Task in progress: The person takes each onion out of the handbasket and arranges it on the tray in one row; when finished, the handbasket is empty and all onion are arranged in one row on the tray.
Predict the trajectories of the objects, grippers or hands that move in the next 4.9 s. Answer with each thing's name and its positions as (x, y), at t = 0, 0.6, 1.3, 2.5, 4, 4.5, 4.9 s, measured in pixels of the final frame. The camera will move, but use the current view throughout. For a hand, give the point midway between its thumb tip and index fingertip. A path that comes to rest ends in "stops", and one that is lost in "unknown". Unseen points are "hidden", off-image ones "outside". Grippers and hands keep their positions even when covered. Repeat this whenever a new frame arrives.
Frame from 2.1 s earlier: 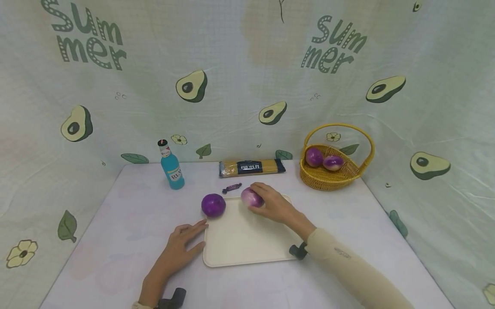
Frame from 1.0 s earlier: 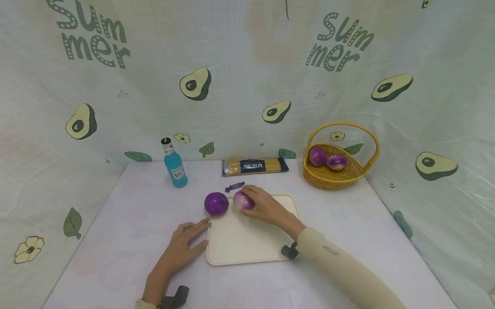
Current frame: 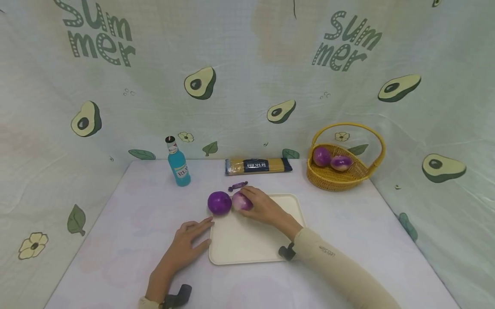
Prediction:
right hand: (240, 203) (240, 202) (248, 198) (283, 189) (307, 182) (313, 180) (318, 178)

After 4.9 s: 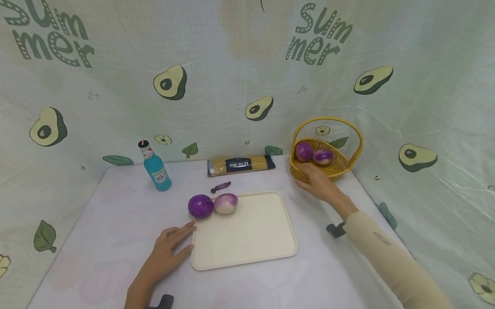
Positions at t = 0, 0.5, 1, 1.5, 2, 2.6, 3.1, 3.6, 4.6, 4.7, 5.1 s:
right hand: (299, 175) (305, 172) (313, 168) (316, 165) (320, 161) (325, 156) stops

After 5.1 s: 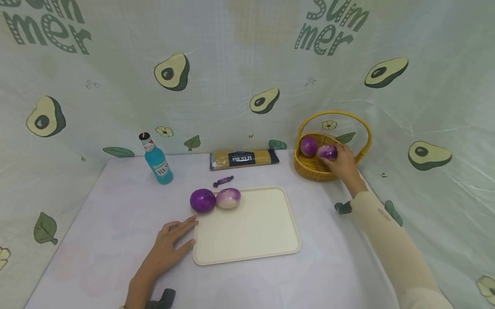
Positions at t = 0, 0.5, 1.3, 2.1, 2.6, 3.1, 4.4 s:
purple onion with white patches: (328, 153) (326, 154) (321, 155) (318, 157) (315, 160) (308, 164) (288, 174)
right hand: (334, 151) (332, 152) (327, 154) (324, 157) (320, 160) (312, 165) (291, 176)

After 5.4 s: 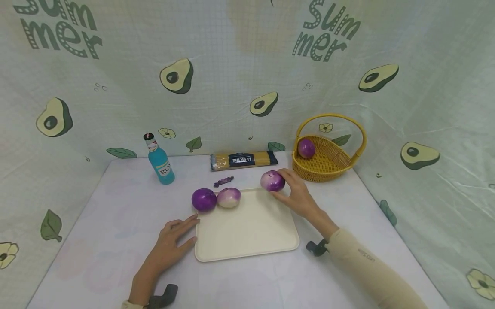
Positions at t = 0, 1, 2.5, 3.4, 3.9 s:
purple onion with white patches: (273, 181) (261, 187) (255, 193) stops
right hand: (275, 184) (264, 190) (255, 196) (259, 193) (270, 186)

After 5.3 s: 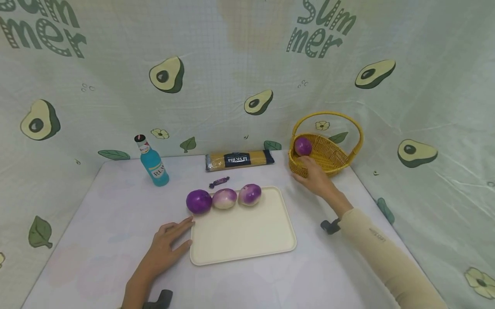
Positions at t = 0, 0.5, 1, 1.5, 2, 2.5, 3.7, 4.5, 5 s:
right hand: (298, 167) (304, 159) (307, 155) (309, 154) (309, 152) (308, 150) (307, 148) (306, 146) (309, 149)

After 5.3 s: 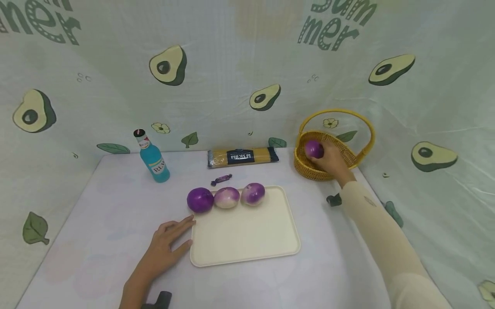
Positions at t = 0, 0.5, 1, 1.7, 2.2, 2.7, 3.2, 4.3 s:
round purple onion: (314, 150) (316, 153) (316, 153) (315, 154) (315, 157) (309, 162) (304, 168) (292, 180)
right hand: (319, 151) (320, 153) (320, 154) (320, 155) (319, 159) (314, 166) (308, 171) (296, 183)

